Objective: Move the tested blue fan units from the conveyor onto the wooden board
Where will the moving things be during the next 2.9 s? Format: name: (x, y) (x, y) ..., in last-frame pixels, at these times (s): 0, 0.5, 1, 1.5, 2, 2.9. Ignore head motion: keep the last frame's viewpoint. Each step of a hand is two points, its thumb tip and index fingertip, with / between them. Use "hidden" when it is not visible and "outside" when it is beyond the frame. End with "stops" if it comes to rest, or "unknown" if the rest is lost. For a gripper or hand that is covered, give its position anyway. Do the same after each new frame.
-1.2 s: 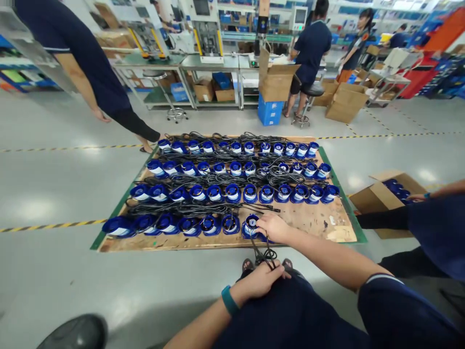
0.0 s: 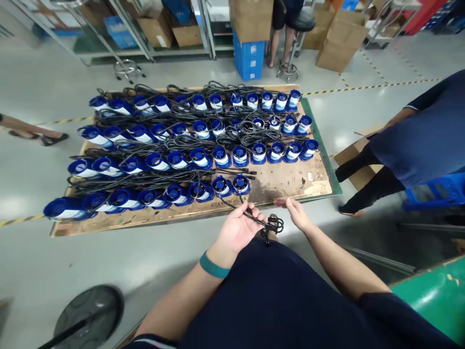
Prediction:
left hand: (248, 202)/(252, 208) (224, 200)/(228, 194) (231, 187)/(242, 180) (248, 227)/(238, 217) (244, 192)/(244, 183) (244, 187)/(238, 181)
right hand: (288, 198)/(277, 200) (273, 231)/(256, 259) (387, 270)/(315, 262) (327, 249)/(317, 240) (320, 182)/(301, 165) (215, 172)/(212, 170)

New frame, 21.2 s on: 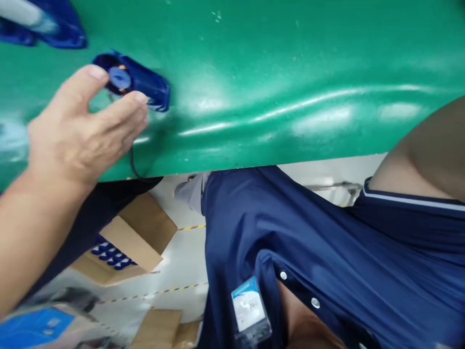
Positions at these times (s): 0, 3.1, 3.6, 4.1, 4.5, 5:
blue fan unit with black cord: (134, 82) (134, 82) (139, 84) (160, 270) (217, 296) (298, 344)

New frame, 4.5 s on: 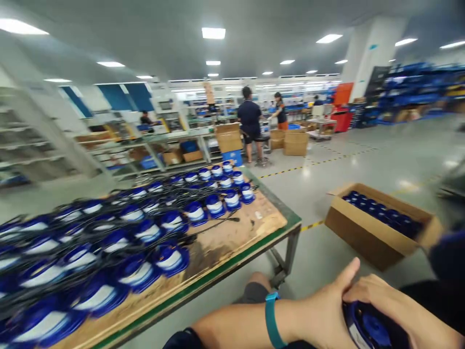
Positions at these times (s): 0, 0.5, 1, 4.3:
blue fan unit with black cord: (372, 328) (227, 265) (191, 252) hidden
left hand: outside/(352, 259) (220, 278)/(237, 241) (204, 245)/(190, 235) unknown
right hand: outside/(347, 296) (265, 309)/(262, 306) (288, 280)/(293, 288) outside

